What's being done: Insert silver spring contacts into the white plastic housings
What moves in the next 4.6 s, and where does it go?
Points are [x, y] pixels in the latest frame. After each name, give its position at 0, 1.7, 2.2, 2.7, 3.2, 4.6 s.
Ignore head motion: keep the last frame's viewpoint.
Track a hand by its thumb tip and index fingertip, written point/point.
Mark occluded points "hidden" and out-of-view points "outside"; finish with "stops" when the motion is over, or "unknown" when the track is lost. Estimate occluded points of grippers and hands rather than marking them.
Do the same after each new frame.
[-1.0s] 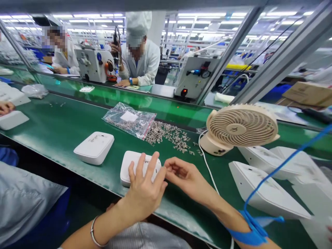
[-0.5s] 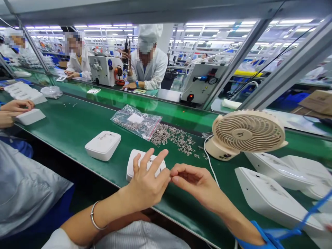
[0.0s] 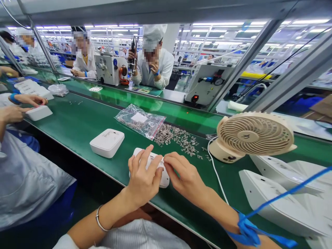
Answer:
white plastic housing: [150, 167] [149, 164] [128, 154] [111, 140] stops
white plastic housing: [275, 206] [275, 206] [275, 206] hidden hidden [163, 170]
left hand: [160, 169]/[161, 160] [168, 181]/[163, 168] [142, 159]/[139, 151] [127, 143]/[126, 136] [175, 195]/[172, 170] [153, 179]/[154, 172]
right hand: [168, 163]/[162, 167] [166, 164]/[161, 164] [212, 166]/[218, 162] unknown

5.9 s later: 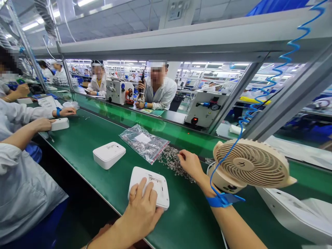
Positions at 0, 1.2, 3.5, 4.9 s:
white plastic housing: [149, 188] [161, 189] hidden [139, 181]
left hand: [162, 204]/[156, 191] [171, 207]/[162, 196] unknown
right hand: [179, 154]/[178, 156] [165, 147]/[167, 151] [169, 151]/[169, 155] [148, 169]/[148, 173]

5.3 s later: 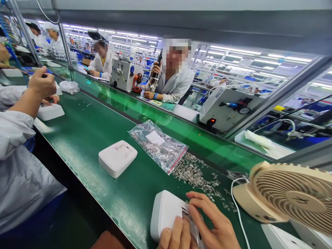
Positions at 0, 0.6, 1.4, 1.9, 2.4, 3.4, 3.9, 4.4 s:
white plastic housing: [172, 219] [177, 221] [180, 232] [184, 222] [185, 222] [181, 219] [123, 165] [122, 159]
white plastic housing: [283, 239] [283, 239] [283, 239] [283, 239] [283, 239] [283, 239] outside outside
left hand: [193, 239]/[188, 234] [190, 233]/[189, 233] outside/[194, 228] outside/[195, 229] outside/[197, 224] outside/[192, 222] [141, 170]/[138, 158] [169, 228]/[168, 193]
right hand: [192, 206]/[188, 204] [191, 213]/[188, 217] [198, 210]/[194, 216] [200, 213]/[197, 220] [198, 214]/[192, 214] [214, 216]/[215, 209] unknown

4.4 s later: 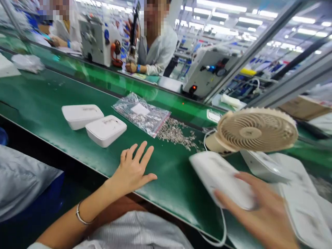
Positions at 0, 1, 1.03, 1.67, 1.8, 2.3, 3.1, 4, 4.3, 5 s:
white plastic housing: [222, 178] [154, 159] [155, 159] [155, 158] [153, 155] [161, 154] [158, 154] [148, 153] [144, 153] [144, 149]
left hand: [156, 176]/[153, 151] [157, 174]/[147, 167] [157, 174]/[147, 166] [157, 175]/[145, 156] [158, 175]/[145, 154] [154, 170]/[150, 155] [163, 181]/[157, 166] [158, 175]/[155, 164] [149, 172]/[152, 163] [151, 168]/[152, 158]
right hand: [208, 196]/[218, 177] [171, 133]/[171, 133] [171, 132]/[172, 134] [175, 131]/[175, 129] [175, 131]/[175, 133] [177, 127]/[177, 127] [168, 123]/[167, 125] [172, 129]/[169, 132] [172, 130]/[169, 133] [186, 119]/[185, 122]

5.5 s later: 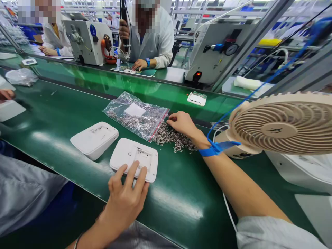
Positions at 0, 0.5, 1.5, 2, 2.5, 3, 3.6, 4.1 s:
white plastic housing: [134, 160] [137, 159] [133, 165] [132, 152] [131, 154] [128, 153] stops
silver spring contact: hidden [165, 119] [135, 154] [145, 139] [139, 144] stops
left hand: [145, 180]/[145, 168] [147, 181]/[146, 168] [147, 187]/[137, 168] [148, 171]/[142, 155] [148, 169]/[142, 154] [150, 168]/[145, 155] [150, 167]/[145, 153] [150, 167]/[145, 152]
right hand: [171, 120]/[168, 121] [167, 121]/[162, 121] [139, 151]/[137, 158] [148, 140]/[146, 144] [143, 142]/[140, 146] [144, 145]/[140, 146] [147, 153]/[138, 145] [144, 147]/[142, 147]

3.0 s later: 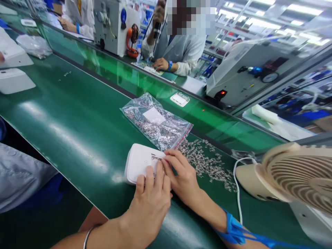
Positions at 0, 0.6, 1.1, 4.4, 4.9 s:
white plastic housing: [146, 166] [144, 169] [145, 166] [21, 106] [21, 106]
white plastic housing: [314, 225] [314, 225] [314, 225] [179, 196] [177, 193]
left hand: [167, 188]/[165, 172] [166, 186]/[166, 170] [168, 188]/[165, 169] [183, 242]/[174, 212] [183, 240]/[175, 209]
right hand: [168, 161]/[161, 161] [168, 171]/[160, 159] [166, 163]/[162, 161] outside/[193, 217] [178, 150]/[177, 142]

